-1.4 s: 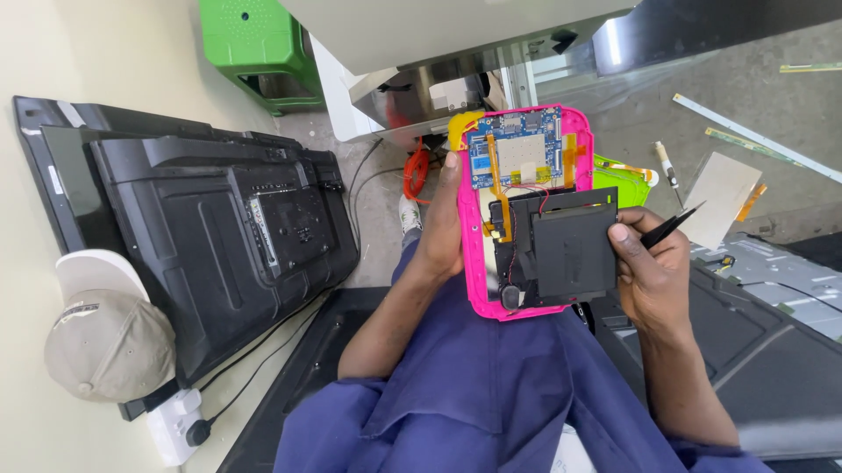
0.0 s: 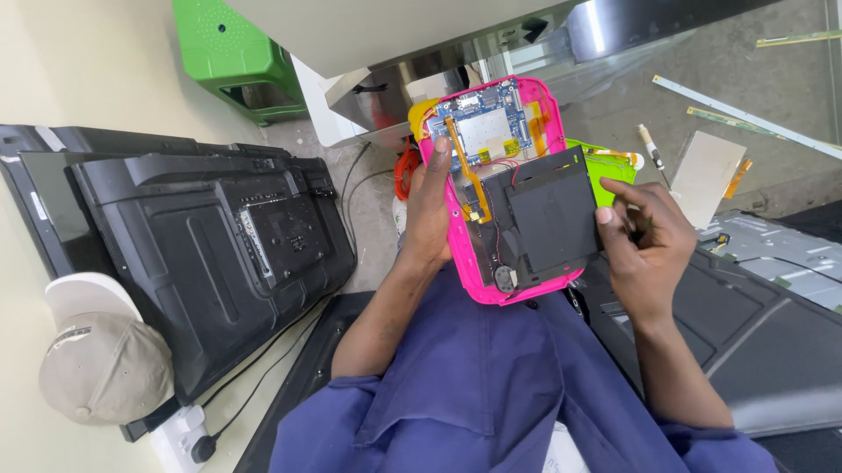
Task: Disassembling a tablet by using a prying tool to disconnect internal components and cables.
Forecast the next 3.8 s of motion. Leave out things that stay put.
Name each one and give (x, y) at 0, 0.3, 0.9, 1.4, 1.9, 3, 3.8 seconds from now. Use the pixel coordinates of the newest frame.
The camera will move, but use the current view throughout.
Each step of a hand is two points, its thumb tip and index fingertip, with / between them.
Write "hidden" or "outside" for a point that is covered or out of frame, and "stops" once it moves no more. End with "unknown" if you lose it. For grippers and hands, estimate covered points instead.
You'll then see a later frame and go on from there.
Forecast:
black tweezers (prying tool): (634, 229) (597, 282) (572, 268) (576, 277) (571, 274) (570, 267) (561, 263)
left hand: (447, 143)/(476, 129) (484, 153)/(471, 127) (493, 176)/(465, 130) (490, 197)/(428, 141) (486, 199)/(418, 143) (482, 195)/(410, 144) (483, 195)/(421, 149)
right hand: (601, 206)/(603, 187) (568, 279)/(569, 258) (571, 286)/(557, 256) (588, 295)/(579, 285) (579, 287)/(572, 275) (571, 280)/(566, 265) (566, 280)/(573, 267)

